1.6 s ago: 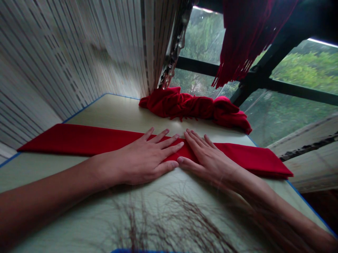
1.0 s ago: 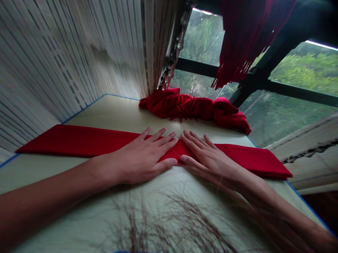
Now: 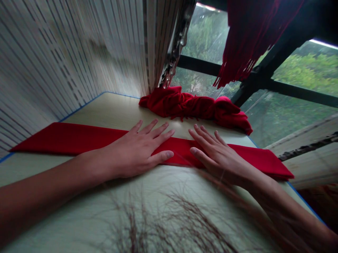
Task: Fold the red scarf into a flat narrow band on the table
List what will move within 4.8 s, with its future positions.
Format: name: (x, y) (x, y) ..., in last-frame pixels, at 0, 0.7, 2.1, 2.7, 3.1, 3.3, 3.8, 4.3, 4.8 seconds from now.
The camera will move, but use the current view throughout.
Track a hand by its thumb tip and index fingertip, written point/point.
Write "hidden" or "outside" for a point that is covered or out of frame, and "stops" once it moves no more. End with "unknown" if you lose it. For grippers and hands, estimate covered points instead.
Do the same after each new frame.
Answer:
right hand: (189, 151)/(187, 131) (188, 156)/(188, 132) (184, 158)/(182, 134) (184, 156)/(182, 133) (184, 155)/(182, 131) (184, 155)/(183, 131) (183, 155)/(182, 132) (181, 159)/(180, 136) (180, 160)/(179, 137)

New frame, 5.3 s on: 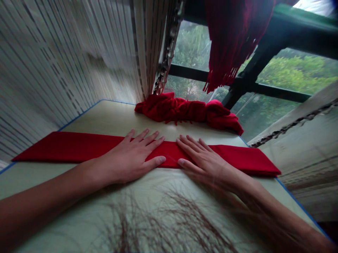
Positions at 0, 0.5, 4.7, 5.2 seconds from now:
left hand: (166, 159)/(163, 139) (166, 159)/(163, 139) (159, 139)/(161, 135) (168, 160)/(168, 138)

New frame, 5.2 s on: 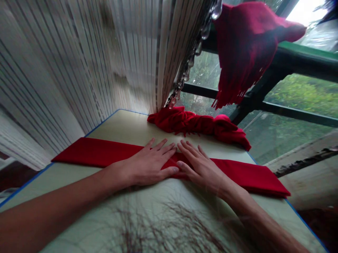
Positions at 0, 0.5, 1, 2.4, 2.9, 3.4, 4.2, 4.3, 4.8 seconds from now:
red scarf folded into a band: (177, 162) (177, 162) (177, 162) (183, 166) (182, 165) (182, 165) (179, 165) (166, 161) (166, 161)
left hand: (179, 170)/(178, 149) (181, 171)/(178, 148) (179, 171)/(177, 149) (181, 175)/(181, 153) (180, 174)/(181, 152) (180, 174)/(181, 153) (179, 174)/(181, 153) (179, 174)/(180, 153) (169, 173)/(174, 150)
right hand: (177, 163)/(177, 144) (177, 165)/(178, 146) (177, 165)/(177, 149) (187, 149)/(193, 165) (188, 149)/(190, 162) (187, 150)/(194, 167) (183, 158)/(180, 151) (178, 165)/(175, 146) (173, 167)/(173, 144)

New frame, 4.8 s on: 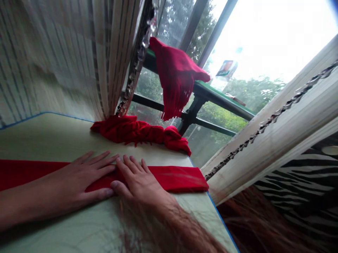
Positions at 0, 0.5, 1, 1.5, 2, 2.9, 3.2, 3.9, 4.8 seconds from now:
left hand: (109, 193)/(121, 164) (113, 190)/(122, 165) (107, 186)/(119, 165) (108, 182)/(120, 162) unknown
right hand: (109, 185)/(116, 158) (168, 165)/(176, 142) (156, 191)/(169, 163) (154, 192)/(168, 163) (155, 193)/(166, 162) (157, 190)/(163, 166) (160, 190)/(164, 169) (161, 186)/(168, 164) (152, 189)/(165, 160)

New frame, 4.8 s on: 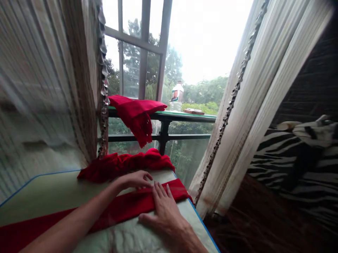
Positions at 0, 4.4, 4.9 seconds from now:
red scarf folded into a band: (114, 212) (124, 213) (123, 216)
left hand: (156, 187)/(154, 185) (183, 179)/(173, 180) (177, 179)/(170, 181)
right hand: (141, 218)/(151, 185) (150, 225)/(155, 202) (149, 226)/(154, 206)

